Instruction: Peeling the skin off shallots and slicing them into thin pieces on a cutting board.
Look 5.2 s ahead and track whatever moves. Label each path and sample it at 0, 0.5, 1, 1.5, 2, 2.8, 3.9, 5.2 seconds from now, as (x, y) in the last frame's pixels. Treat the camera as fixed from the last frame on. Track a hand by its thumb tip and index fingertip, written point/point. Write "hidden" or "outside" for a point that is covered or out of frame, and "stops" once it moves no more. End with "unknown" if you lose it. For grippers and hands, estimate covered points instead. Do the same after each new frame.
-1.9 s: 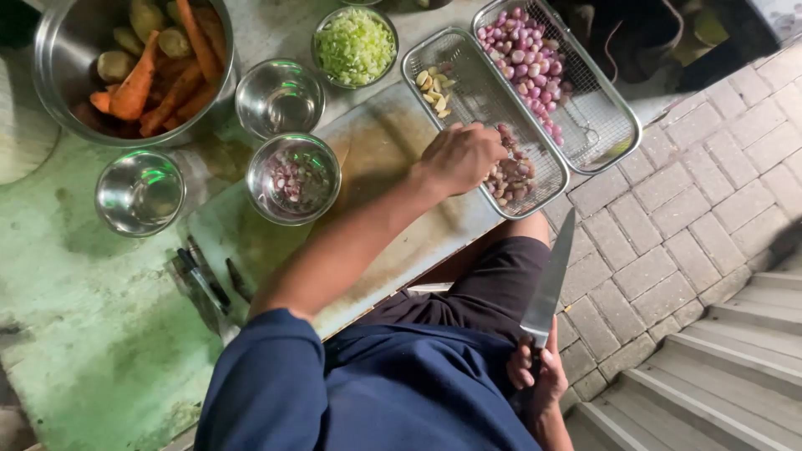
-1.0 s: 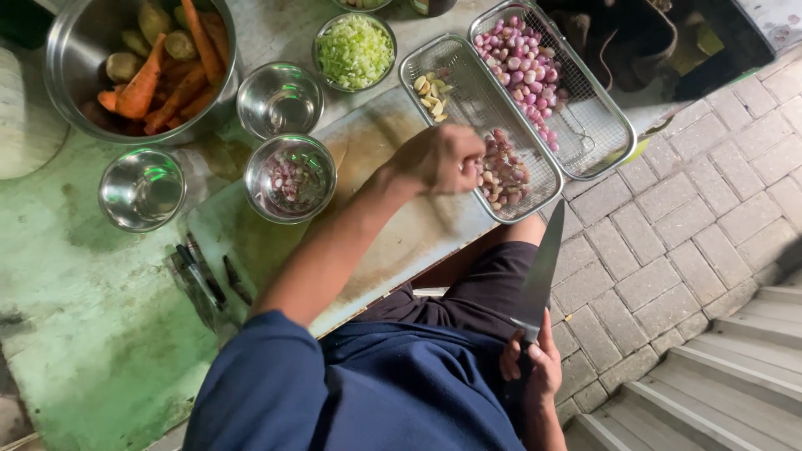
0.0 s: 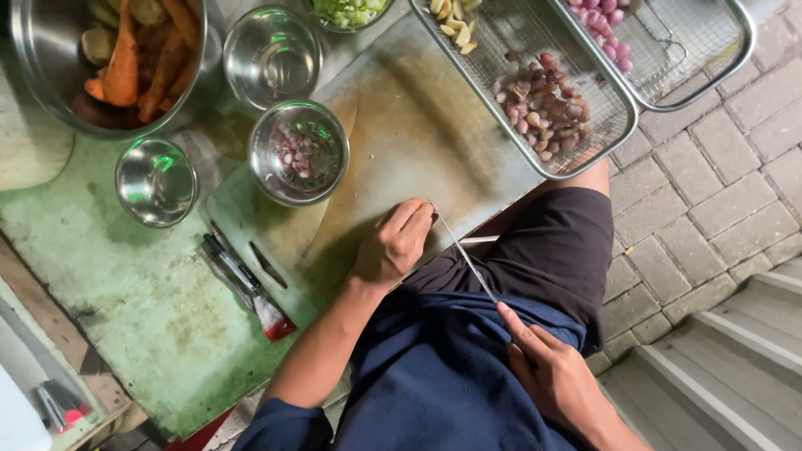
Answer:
large kitchen knife: (484, 284) (483, 288) (480, 278) (507, 272) (503, 280) (790, 373) (509, 260) (501, 249)
small purple shallot: (432, 214) (430, 218) (430, 218) (418, 212) (418, 203) (420, 190) (446, 206) (451, 185)
left hand: (425, 206)/(430, 215) (431, 207)/(432, 213) (433, 211)/(431, 213) (413, 205)/(423, 201) (429, 219)/(429, 221) (706, 171)/(667, 174) (443, 208)/(437, 211) (430, 176)/(427, 190)
right hand: (511, 348)/(501, 304) (511, 355)/(505, 309) (511, 347)/(501, 299) (536, 328)/(520, 300) (544, 319)/(519, 309) (696, 408)/(731, 404) (522, 316)/(536, 270) (517, 300)/(519, 254)

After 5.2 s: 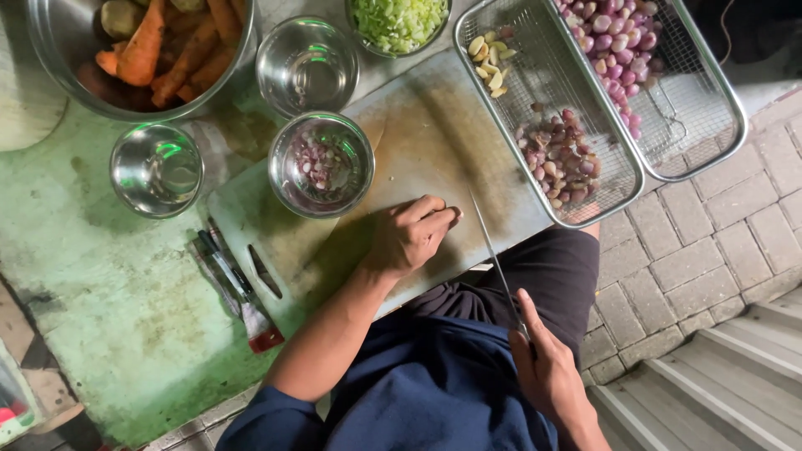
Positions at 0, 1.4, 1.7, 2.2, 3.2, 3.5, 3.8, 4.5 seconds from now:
large kitchen knife: (505, 286) (485, 261) (486, 261) (500, 296) (502, 303) (496, 289) (493, 283) (506, 291)
small purple shallot: (456, 214) (444, 227) (440, 224) (443, 223) stops
left hand: (455, 209)/(449, 222) (452, 202)/(458, 210) stops
right hand: (516, 337)/(523, 292) (514, 326)/(504, 279) (514, 322)/(504, 277) (531, 366)/(520, 319) (537, 373)/(526, 325) (525, 353)/(516, 307) (523, 350)/(511, 304) (537, 364)/(528, 314)

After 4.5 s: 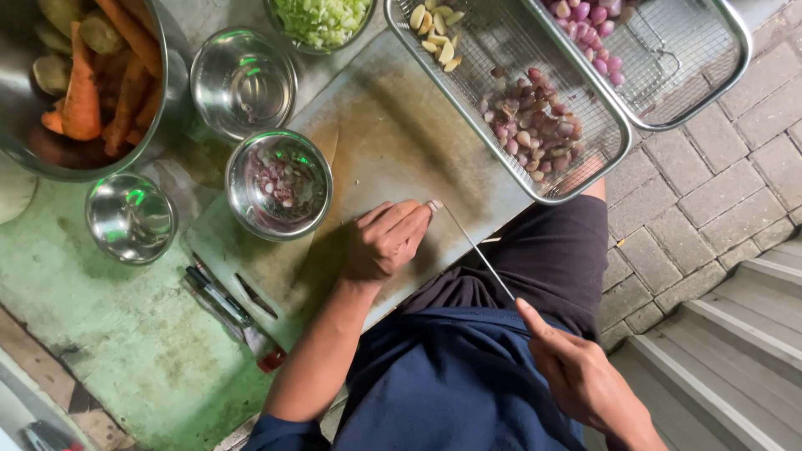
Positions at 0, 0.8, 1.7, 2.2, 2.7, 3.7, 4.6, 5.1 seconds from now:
large kitchen knife: (499, 278) (463, 249) (485, 274) (486, 273) (491, 279) (474, 262) (479, 272) (485, 279)
left hand: (432, 204)/(431, 211) (424, 203)/(426, 214) (426, 203)/(427, 213) (428, 205)/(427, 216) (422, 203)/(427, 215) (420, 203)/(420, 222) stops
right hand: (541, 350)/(524, 300) (498, 312)/(485, 264) (525, 342)/(510, 292) (527, 339)/(511, 291) (530, 345)/(514, 295) (510, 323)/(492, 274) (513, 338)/(501, 288) (527, 345)/(506, 297)

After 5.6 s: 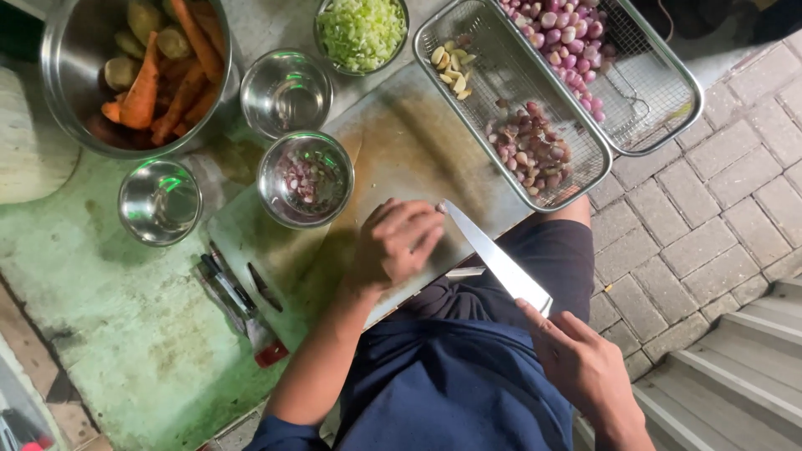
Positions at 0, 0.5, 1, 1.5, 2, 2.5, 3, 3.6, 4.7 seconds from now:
large kitchen knife: (514, 276) (569, 302) (483, 278) (476, 277) (466, 271) (411, 285) (519, 310) (510, 301) (552, 319)
small purple shallot: (441, 208) (441, 211) (445, 206) (448, 240) (432, 228) (303, 178) hidden hidden hidden
left hand: (440, 224)/(442, 217) (452, 252)/(450, 219) (443, 226)/(447, 200) (441, 246)/(452, 228) (436, 231)/(437, 228) (305, 182)/(298, 171) (315, 172)/(293, 182) (524, 133)/(556, 140) (435, 157)/(446, 163)
right hand: (540, 330)/(522, 303) (602, 359)/(593, 337) (507, 315)/(497, 279) (502, 316)/(490, 282) (491, 308)/(478, 271) (448, 322)/(427, 281) (554, 356)/(535, 314) (548, 337)/(518, 303) (573, 375)/(551, 347)

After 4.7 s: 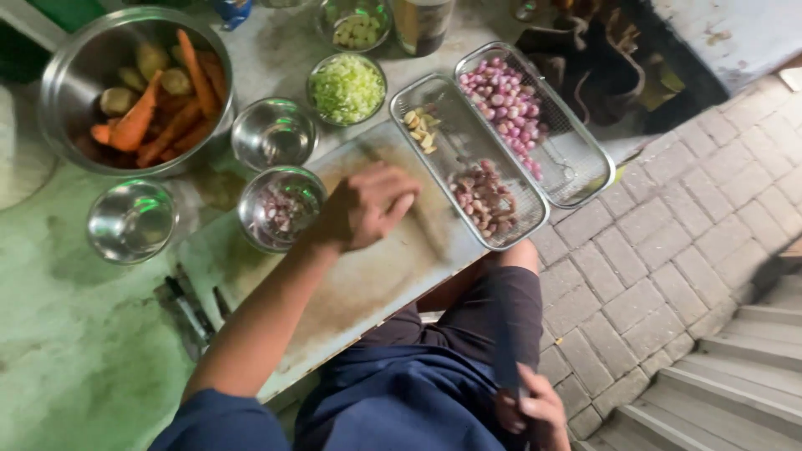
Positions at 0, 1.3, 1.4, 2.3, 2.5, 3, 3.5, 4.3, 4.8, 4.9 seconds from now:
large kitchen knife: (505, 351) (436, 319) (432, 313) (441, 322) (437, 317) (453, 327) (436, 311) (442, 319) (411, 273) (423, 295)
left hand: (407, 191)/(416, 197) (382, 249)/(391, 261) (384, 249)/(395, 257) (388, 252)/(398, 254) (387, 250)/(397, 253) (394, 251)/(397, 252) (387, 249)/(395, 253) (389, 251)/(396, 255) (392, 255)/(394, 257) (384, 251)/(393, 257)
right hand: (524, 405)/(505, 378) (465, 387)/(455, 340) (460, 383)/(450, 335) (470, 383)/(460, 338) (467, 377)/(456, 333) (487, 392)/(475, 347) (466, 370)/(455, 326) (477, 382)/(465, 336) (441, 327)/(425, 286) (456, 355)/(441, 308)

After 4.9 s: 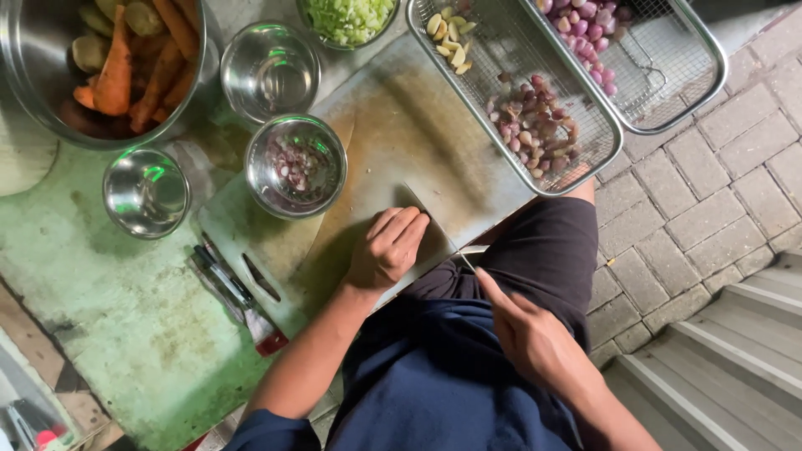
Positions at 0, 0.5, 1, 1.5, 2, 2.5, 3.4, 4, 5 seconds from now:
large kitchen knife: (461, 254) (480, 275) (444, 233) (488, 278) (447, 238) (495, 284) (483, 284) (474, 275) (461, 260)
right hand: (500, 318)/(482, 269) (519, 340)/(504, 293) (481, 291)/(462, 247) (523, 346)/(509, 296) (488, 300)/(469, 252) (533, 351)/(518, 303) (522, 354)/(504, 301) (510, 340)/(496, 293) (496, 323)/(482, 276)

